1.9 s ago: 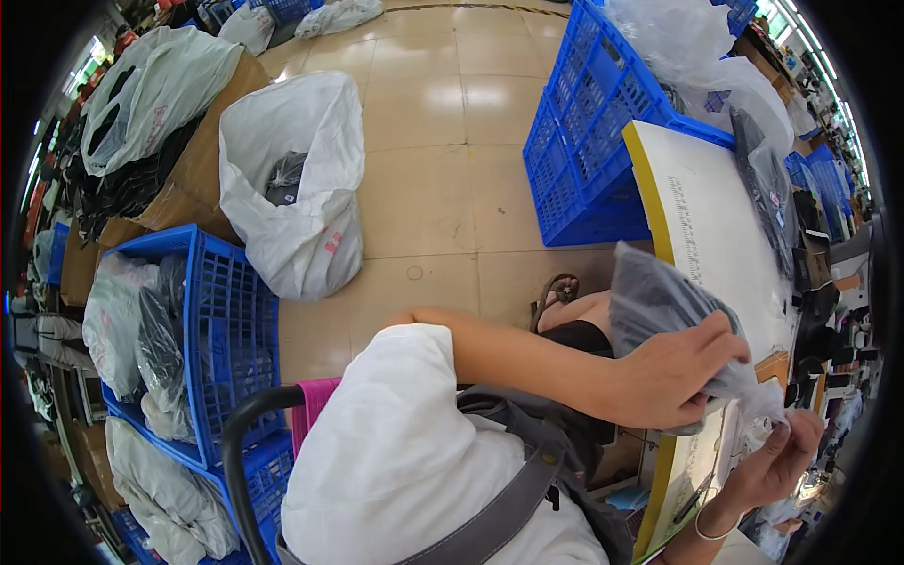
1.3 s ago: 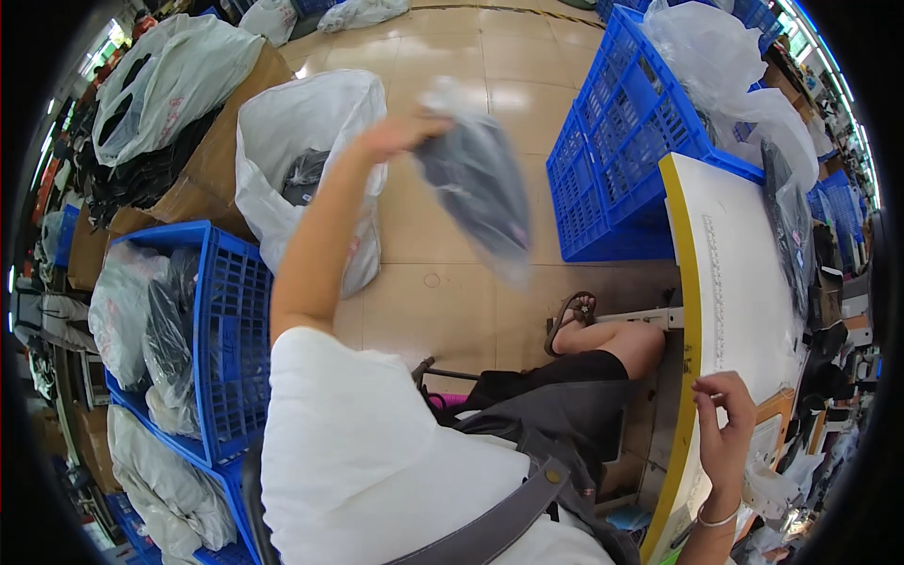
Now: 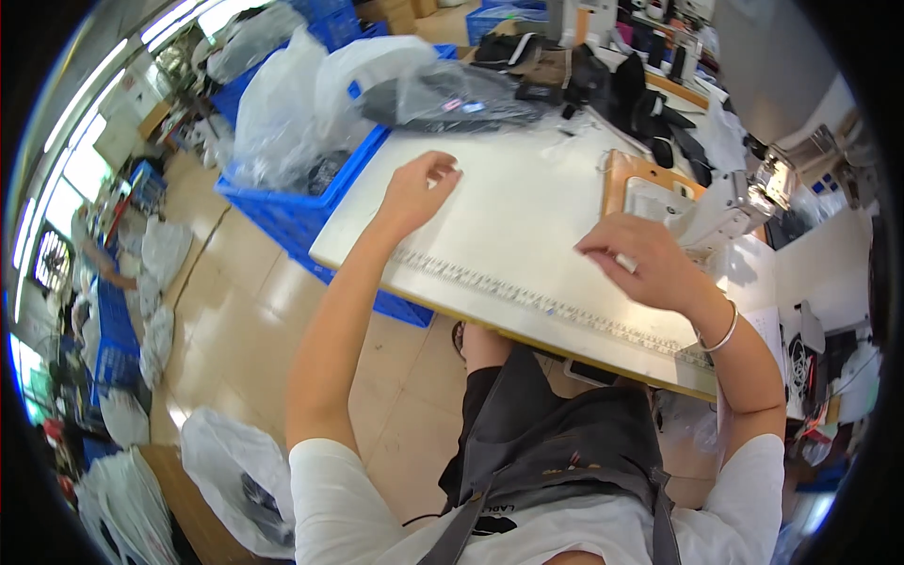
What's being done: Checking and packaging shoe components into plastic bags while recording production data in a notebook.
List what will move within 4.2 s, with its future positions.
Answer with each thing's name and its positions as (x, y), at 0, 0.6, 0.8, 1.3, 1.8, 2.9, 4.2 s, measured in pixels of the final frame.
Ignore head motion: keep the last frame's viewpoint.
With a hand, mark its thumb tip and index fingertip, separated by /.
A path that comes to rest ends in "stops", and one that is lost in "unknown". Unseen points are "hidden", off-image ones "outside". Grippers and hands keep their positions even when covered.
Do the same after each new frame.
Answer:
clear plastic bag with stickers: (452, 99) (450, 97) (471, 100) (504, 190) (502, 263) (429, 227) (434, 230)
stack of black shoe uppers: (445, 102) (443, 100) (444, 97) (503, 178) (516, 245) (604, 269) (585, 276)
left hand: (459, 182)/(453, 168) (488, 117)/(494, 101) (470, 108)/(481, 97) (449, 270)/(469, 235) (444, 337)/(465, 299) (332, 159)/(327, 157) (578, 284)/(581, 254)
right hand: (602, 253)/(594, 245) (730, 329)/(730, 313) (732, 320)/(731, 308) (648, 262)/(637, 246) (575, 256)/(576, 228) (642, 257)/(630, 195) (669, 262)/(669, 217)

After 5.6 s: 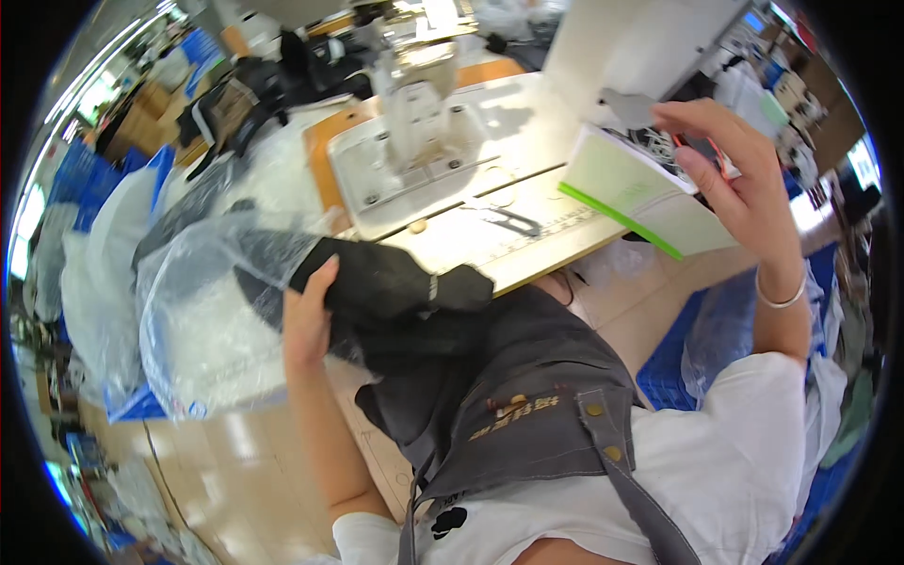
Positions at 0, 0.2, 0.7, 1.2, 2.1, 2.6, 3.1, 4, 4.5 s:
clear plastic bag with stickers: (226, 311) (232, 295) (235, 292) (228, 293) (231, 296) (245, 283) (245, 285) (248, 280) (212, 291)
stack of black shoe uppers: (367, 299) (379, 297) (372, 297) (378, 285) (368, 306) (385, 297) (390, 293) (411, 294) (417, 296)
green-covered lined notebook: (643, 195) (643, 195) (541, 201) (562, 171) stops
left hand: (334, 261)/(338, 246) (329, 262)/(334, 246) (335, 267)/(328, 247) (357, 268)/(352, 254) (388, 297)/(392, 281) (421, 324)/(433, 301) (416, 316)/(426, 288) (399, 303)/(402, 287) (323, 237)/(306, 209)
right hand: (685, 171)/(671, 118) (744, 234)/(755, 186) (594, 257)/(576, 220) (626, 284)/(646, 233) (447, 398)/(418, 284) (440, 375)/(424, 260) (459, 327)/(426, 244) (471, 291)/(434, 230) (475, 257)/(450, 208)

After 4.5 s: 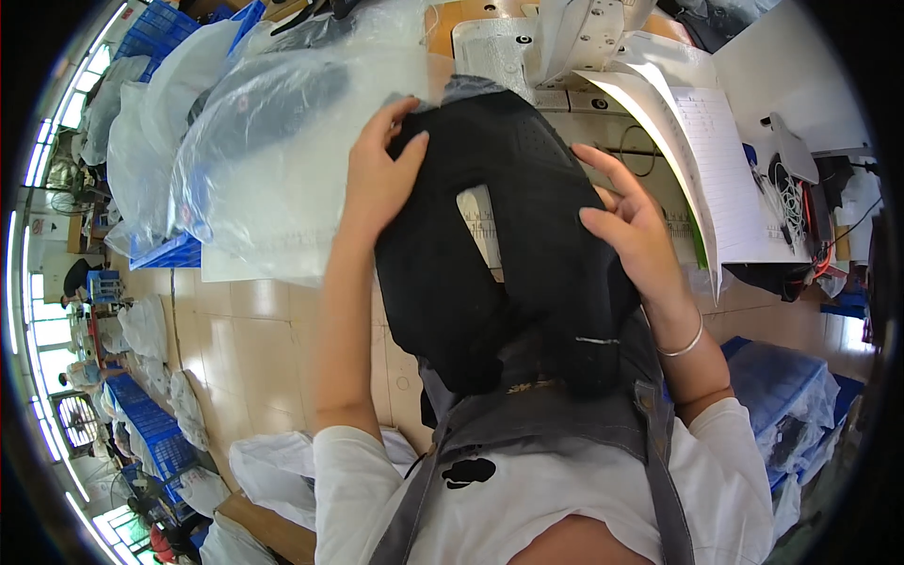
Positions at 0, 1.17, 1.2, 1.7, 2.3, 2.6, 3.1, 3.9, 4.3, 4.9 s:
stack of black shoe uppers: (506, 233) (498, 209) (504, 216) (451, 189) (420, 224) (429, 215) (433, 211) (460, 206) (462, 209) (456, 213)
left hand: (417, 132)/(406, 95) (409, 184)/(395, 156) (398, 190)/(379, 160) (513, 272)/(473, 200) (494, 245)/(488, 233) (513, 241)/(496, 213) (502, 242)/(470, 196) (494, 239)/(470, 190) (487, 228)/(466, 194) (484, 225)/(466, 187)
right hand: (588, 220)/(577, 153) (608, 215)/(607, 159) (607, 216)/(605, 161) (594, 262)/(583, 210) (551, 317)/(538, 288) (558, 287)/(557, 226) (550, 279)/(546, 219) (556, 260)/(556, 215) (585, 214)/(578, 152) (539, 280)/(540, 210)

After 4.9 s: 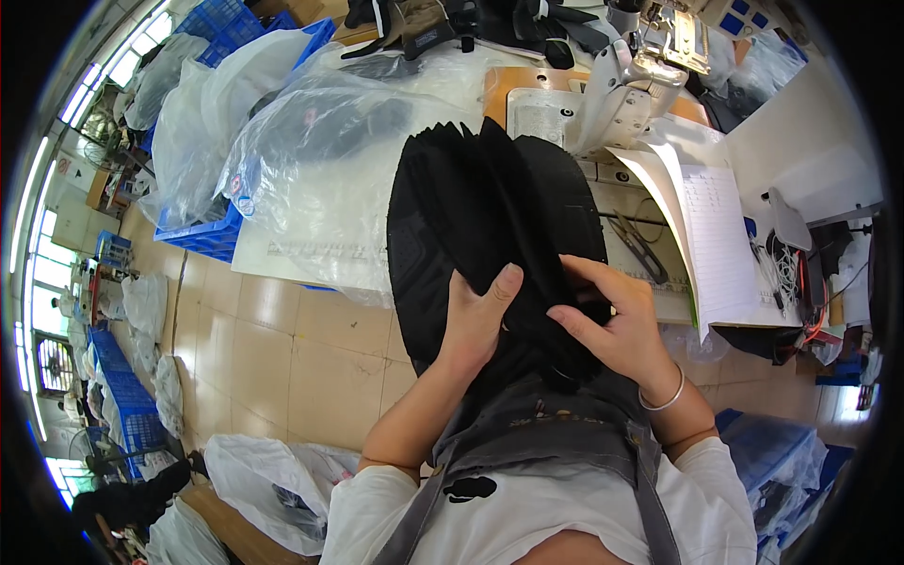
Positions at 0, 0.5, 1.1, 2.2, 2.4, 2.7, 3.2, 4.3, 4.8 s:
stack of black shoe uppers: (492, 251) (492, 249) (493, 251) (493, 256) (483, 265) (482, 270) (486, 264) (476, 273) (491, 261)
green-covered lined notebook: (706, 240) (706, 240) (706, 240) (706, 240) (706, 240) (706, 240) (706, 240) (706, 240) (675, 239)
clear pen with black cap: hidden hidden hidden hidden hidden hidden hidden (675, 250) (737, 264)
left hand: (514, 265)/(500, 232) (515, 262)/(502, 235) (516, 267)/(505, 230) (508, 235)/(491, 271) (499, 233)/(491, 261) (491, 231)/(492, 237) (492, 231)/(497, 240) (578, 274)/(571, 233) (665, 345)/(676, 289)
right hand: (554, 317)/(562, 258) (567, 292)/(558, 254) (564, 303)/(561, 266) (579, 273)/(591, 232) (660, 342)/(663, 311) (803, 298)/(807, 286) (775, 316)/(783, 296) (692, 285)/(674, 237) (723, 254)/(714, 237)

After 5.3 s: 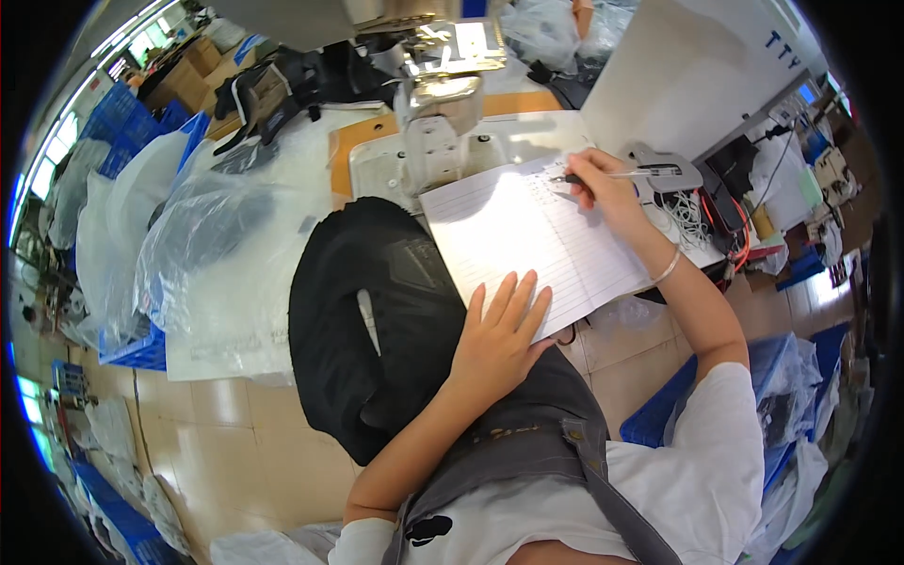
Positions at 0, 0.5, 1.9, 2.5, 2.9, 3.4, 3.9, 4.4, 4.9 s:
clear pen with black cap: (614, 175) (610, 180) (596, 172) (595, 172) (613, 174) (631, 213) (637, 178) (641, 164) (634, 164)
left hand: (547, 344)/(547, 292) (588, 298)/(562, 242) (585, 285)/(558, 229) (587, 285)/(557, 228) (589, 281)/(558, 232) (585, 276)/(557, 231) (587, 279)/(557, 232) (582, 281)/(556, 233) (581, 283)/(557, 233)
right hand: (576, 153)/(572, 181) (546, 168)/(562, 196) (547, 179)/(565, 200) (548, 178)/(565, 199) (562, 169)/(575, 192) (587, 169)/(589, 179) (594, 157)/(610, 179) (592, 155)/(602, 178) (587, 162)/(600, 185)

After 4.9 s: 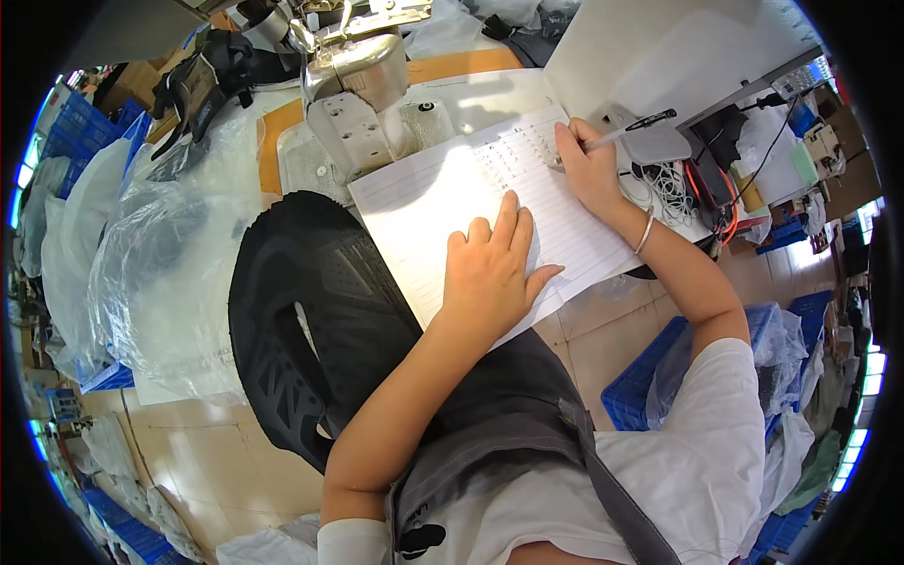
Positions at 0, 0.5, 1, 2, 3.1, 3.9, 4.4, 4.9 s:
stack of black shoe uppers: (318, 318) (318, 318) (318, 318) (318, 318) (271, 333) (272, 341) (273, 337) (324, 324)
clear pen with black cap: (614, 136) (613, 135) (606, 135) hidden (632, 226) stops
left hand: (550, 272)/(521, 215) (551, 271)/(521, 216) (549, 272)/(520, 215) (506, 319)/(486, 284) (273, 351)/(281, 315) (310, 396)/(280, 327) (311, 399)/(283, 330) (245, 351)/(253, 324)
right hand: (556, 130)/(572, 156) (554, 132)/(569, 157) (552, 135)/(570, 157) (627, 196)/(644, 189) (324, 434)/(281, 350) (329, 440)/(301, 341) unknown

